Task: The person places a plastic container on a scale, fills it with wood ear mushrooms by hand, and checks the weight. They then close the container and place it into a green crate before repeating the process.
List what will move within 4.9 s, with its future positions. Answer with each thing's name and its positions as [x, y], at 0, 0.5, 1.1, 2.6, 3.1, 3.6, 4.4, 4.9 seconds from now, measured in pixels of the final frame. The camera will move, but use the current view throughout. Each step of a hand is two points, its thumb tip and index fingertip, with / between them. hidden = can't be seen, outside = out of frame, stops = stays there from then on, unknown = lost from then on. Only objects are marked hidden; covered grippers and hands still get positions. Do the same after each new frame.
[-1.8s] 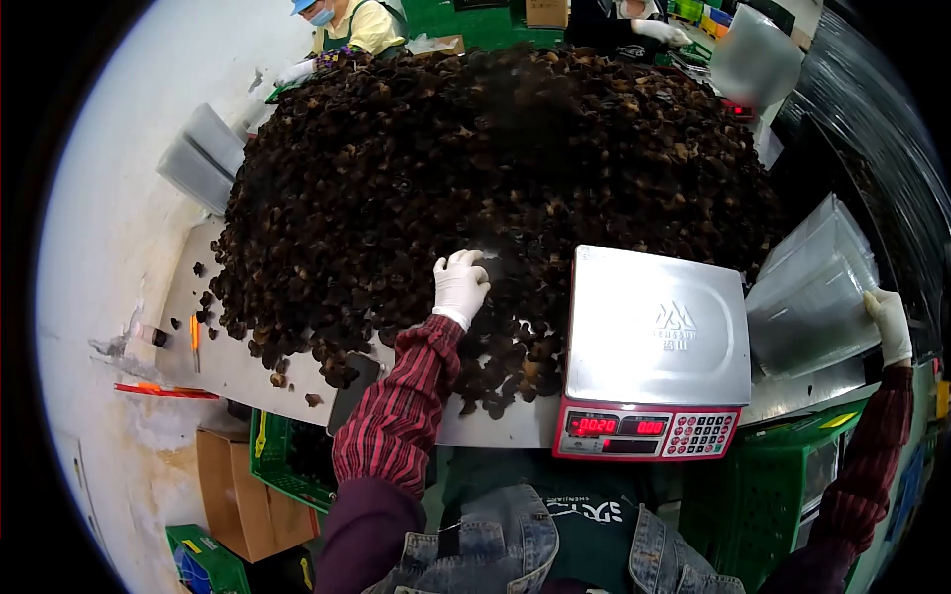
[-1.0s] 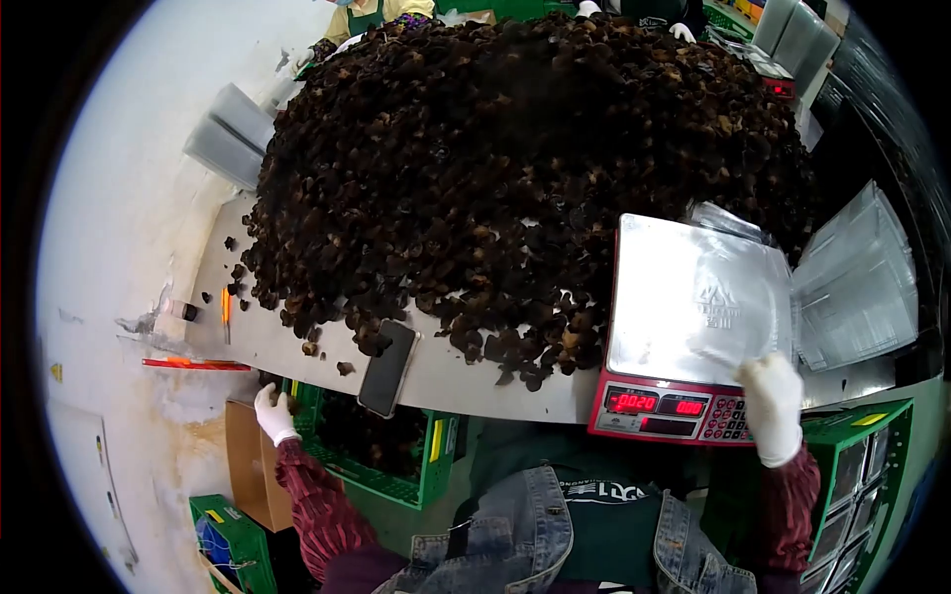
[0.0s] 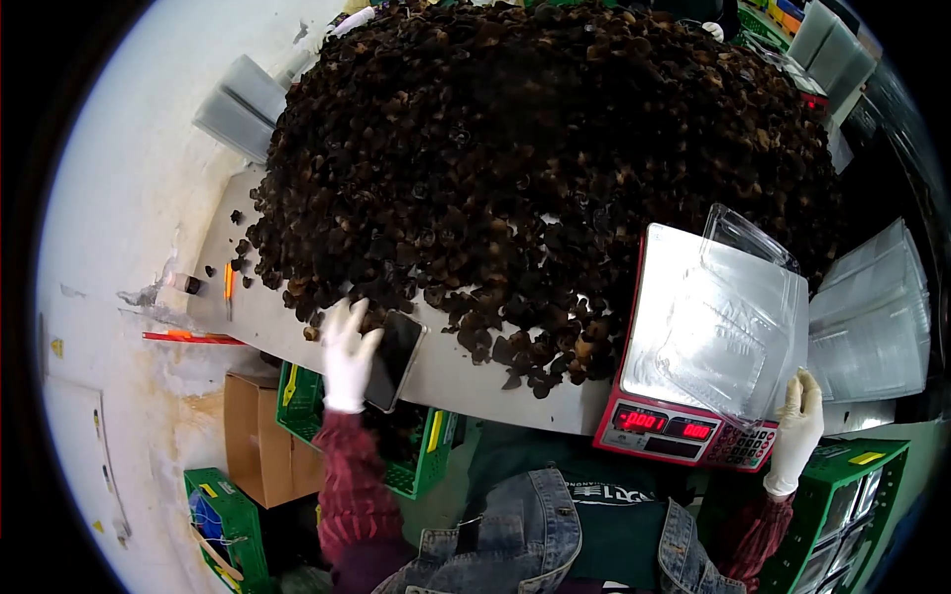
clear plastic clamshell container: [733, 313] [733, 313] [720, 301] [704, 294] stops
handful of wood ear mushrooms: hidden [529, 295] [575, 232] [698, 341] stops
left hand: [374, 334]/[361, 303] [553, 318]/[560, 280] [602, 255]/[603, 249] [404, 334]/[406, 318] [535, 268]/[530, 264] [307, 375]/[296, 350] [489, 260]/[497, 244] [548, 265]/[542, 259]
right hand: [796, 382]/[799, 375] [767, 386]/[776, 380] [761, 367]/[762, 356] [789, 365]/[785, 356] [799, 381]/[793, 373] [801, 377]/[797, 368] [797, 386]/[794, 378] [759, 374]/[768, 362]

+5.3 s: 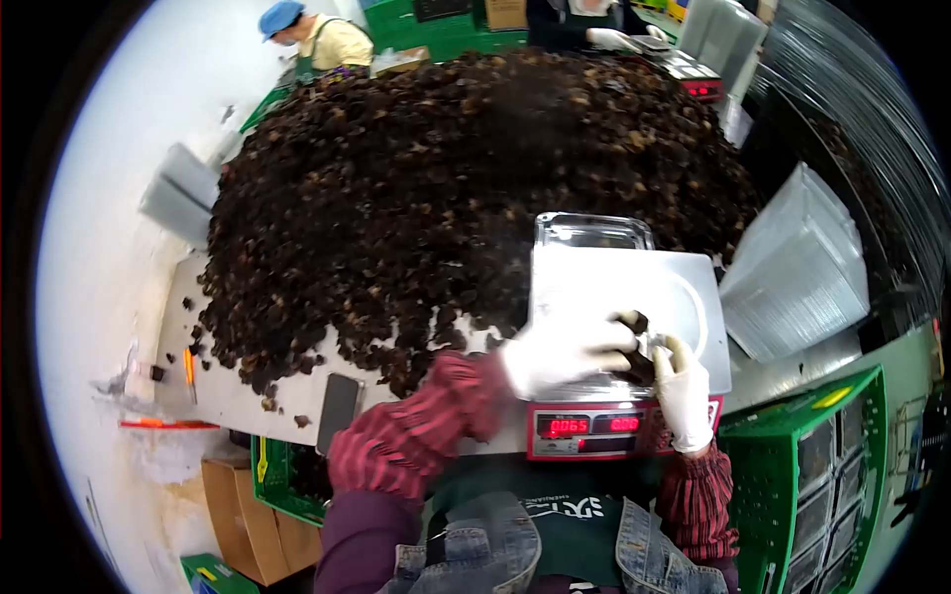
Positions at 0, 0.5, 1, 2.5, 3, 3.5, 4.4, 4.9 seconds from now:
handful of wood ear mushrooms: [621, 339] [600, 340] stops
small clump of wood ear mushrooms: hidden hidden [462, 279] [563, 322] [579, 334] stops
left hand: [613, 364]/[620, 344] [509, 293]/[514, 265] [469, 275]/[479, 265] [558, 332]/[569, 299] [458, 310]/[461, 285] [511, 271]/[512, 248] [508, 321]/[511, 310] [532, 277]/[539, 271]
right hand: [657, 350]/[664, 336] [681, 345]/[682, 337] [686, 349]/[689, 340] [688, 343]/[691, 330] [695, 350]/[697, 338] [679, 360]/[684, 347] [693, 354]/[666, 352] [703, 351]/[679, 351]

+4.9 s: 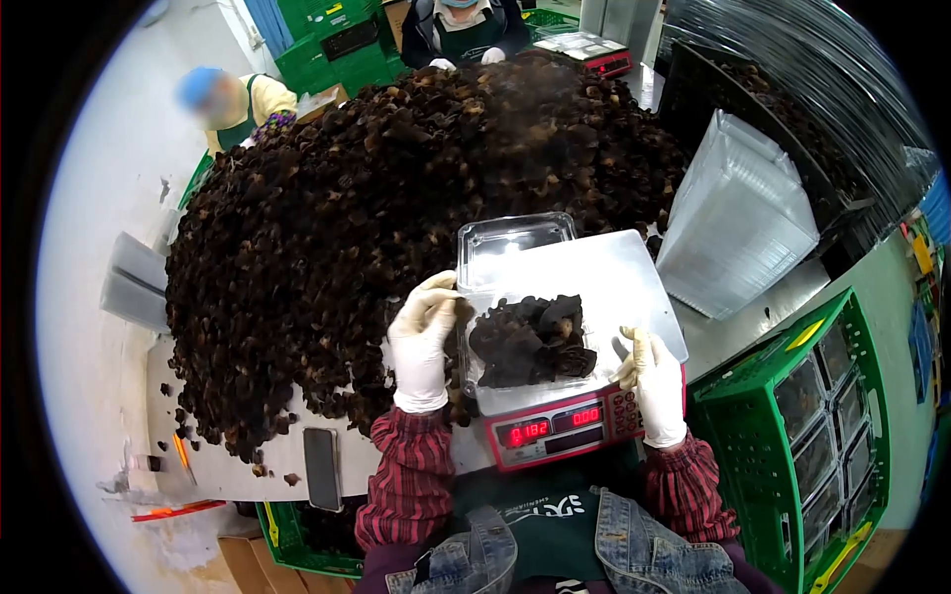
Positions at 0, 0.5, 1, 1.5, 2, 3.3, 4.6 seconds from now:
clear plastic clamshell container: [526, 300] [526, 300] [526, 300] [526, 300] [527, 294] [817, 555] hidden
left hand: [448, 300]/[453, 293] [257, 492]/[249, 487] [404, 378]/[412, 368] [469, 333]/[501, 316] [436, 273]/[437, 241] [485, 388]/[490, 370] [384, 329]/[371, 302]
right hand: [639, 330]/[619, 334] [622, 331]/[617, 323] [648, 338]/[645, 329] [600, 352]/[609, 340] [605, 344]/[587, 346] [853, 545]/[849, 548] [777, 189]/[785, 208]

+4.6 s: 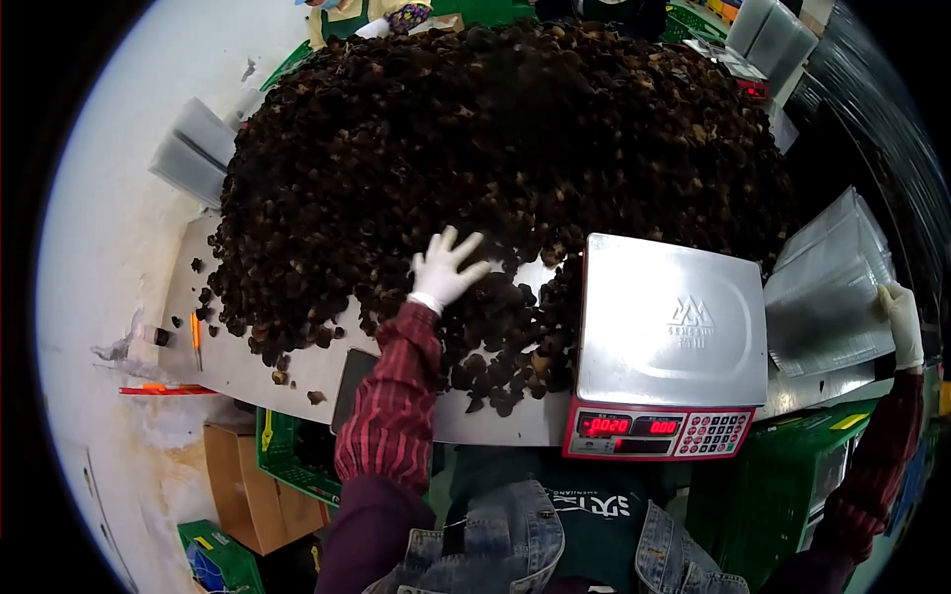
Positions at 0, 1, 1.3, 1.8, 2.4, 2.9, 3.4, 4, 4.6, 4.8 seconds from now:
clear plastic clamshell container: [865, 267] [866, 268] [899, 237] [637, 288] [639, 298] stops
handful of wood ear mushrooms: hidden [488, 305] [468, 284] [669, 330] [657, 357] [657, 357] [657, 357] hidden hidden hidden
handful of wood ear mushrooms: hidden hidden hidden hidden [521, 292] [547, 263] [638, 323] [643, 341] stops
small clump of wood ear mushrooms: hidden hidden hidden hidden hidden hidden hidden [432, 290] [614, 322] [607, 332]
left hand: [481, 270]/[474, 237] [511, 334]/[513, 303] [467, 286]/[472, 273] [659, 349]/[686, 332] [539, 313]/[542, 273] [543, 277]/[563, 253] [636, 353]/[688, 322] [437, 303]/[439, 286] [601, 365]/[638, 348] [572, 331]/[587, 320]
right hand: [880, 285]/[879, 304] [890, 290]/[885, 304] [897, 306]/[888, 293] [625, 397]/[632, 387] [720, 359]/[727, 346] [702, 360]/[721, 338] [703, 346]/[718, 323] [736, 366]/[749, 347] [718, 370]/[729, 353] [725, 370]/[734, 356]

